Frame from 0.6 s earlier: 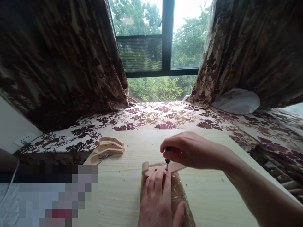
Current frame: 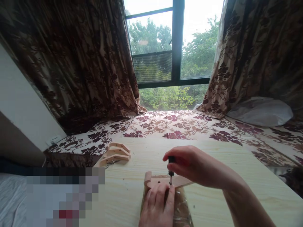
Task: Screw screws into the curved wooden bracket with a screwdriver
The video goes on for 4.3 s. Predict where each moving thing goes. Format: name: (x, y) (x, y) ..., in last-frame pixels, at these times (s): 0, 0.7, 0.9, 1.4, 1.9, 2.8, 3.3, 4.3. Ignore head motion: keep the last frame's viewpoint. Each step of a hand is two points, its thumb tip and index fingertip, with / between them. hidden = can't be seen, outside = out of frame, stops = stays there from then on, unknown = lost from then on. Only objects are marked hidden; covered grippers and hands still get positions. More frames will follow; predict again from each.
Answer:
left hand: (179, 213)/(173, 187) (178, 221)/(174, 187) (179, 223)/(174, 187) stops
right hand: (169, 166)/(166, 165) (169, 163)/(166, 164) (169, 158)/(170, 162) (169, 158)/(170, 162) (169, 160)/(169, 161) (169, 163)/(168, 167) (169, 164)/(165, 163) (172, 165)/(167, 164)

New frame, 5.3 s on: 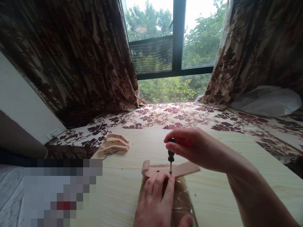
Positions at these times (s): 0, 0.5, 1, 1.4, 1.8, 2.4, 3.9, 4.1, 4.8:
right hand: (168, 147)/(167, 150) (168, 147)/(168, 149) (169, 145)/(169, 150) (166, 144)/(167, 149) (168, 150)/(163, 151) (168, 149)/(167, 151) (167, 150)/(164, 152) (168, 144)/(169, 148) (170, 153)/(168, 155)

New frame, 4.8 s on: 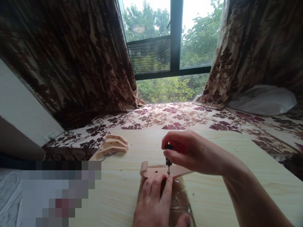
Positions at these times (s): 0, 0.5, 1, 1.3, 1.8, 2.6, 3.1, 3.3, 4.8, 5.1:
small black-handled screwdriver: (169, 160) (169, 159) (168, 156) (168, 160) (167, 160) (169, 156) (170, 153) (169, 155) (165, 157) (163, 164)
small metal screw: (169, 173) (168, 173) (169, 173) (169, 172) (169, 173) (169, 173) (169, 172) (166, 171) (163, 168) (162, 168)
right hand: (167, 155)/(165, 156) (165, 152)/(163, 154) (165, 148)/(164, 151) (165, 156)/(161, 157) (164, 155)/(160, 154) (165, 147)/(166, 152) (166, 141)/(169, 147) (168, 148)/(169, 153) (162, 151)/(170, 156) (163, 158)/(171, 165)

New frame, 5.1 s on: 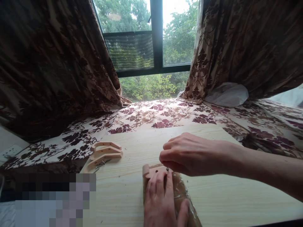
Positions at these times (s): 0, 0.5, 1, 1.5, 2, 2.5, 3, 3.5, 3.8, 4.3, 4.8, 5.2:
small black-handled screwdriver: (168, 166) (168, 161) stops
right hand: (167, 161)/(174, 165) (167, 158)/(171, 161) (167, 155)/(174, 159) (167, 153)/(173, 157) (167, 152)/(173, 156) (166, 152)/(171, 155) (167, 154)/(172, 158) (167, 153)/(173, 158) (169, 161)/(174, 164) (169, 161)/(171, 163) (168, 155)/(173, 159) (167, 155)/(172, 159)

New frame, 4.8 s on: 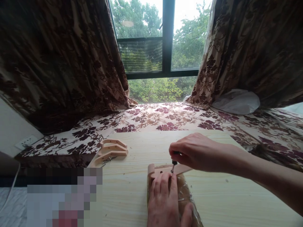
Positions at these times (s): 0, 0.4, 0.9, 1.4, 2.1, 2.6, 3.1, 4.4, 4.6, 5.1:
left hand: (190, 202)/(175, 174) (183, 202)/(174, 174) (187, 202)/(175, 174) (187, 201)/(175, 174) (190, 202)/(175, 174) (187, 202)/(175, 174) (186, 203)/(175, 174) (190, 202)/(175, 174) (186, 202)/(175, 174) (187, 202)/(175, 174)
right hand: (175, 156)/(179, 160) (174, 155)/(178, 159) (174, 155)/(178, 159) (175, 159)/(180, 164) (173, 154)/(178, 158) (173, 156)/(180, 162) (174, 163)/(181, 168) (174, 156)/(180, 161) (176, 159)/(180, 163) (172, 157)/(177, 160)

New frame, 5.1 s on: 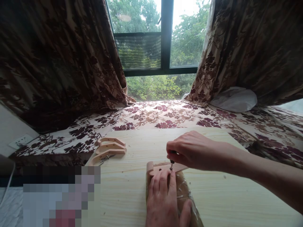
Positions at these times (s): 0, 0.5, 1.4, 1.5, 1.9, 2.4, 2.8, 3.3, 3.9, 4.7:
right hand: (170, 155)/(176, 158) (168, 152)/(174, 154) (173, 159)/(180, 165) (171, 154)/(178, 160) (172, 162)/(177, 167) (172, 158)/(175, 161) (169, 150)/(176, 154) (169, 152)/(176, 156) stops

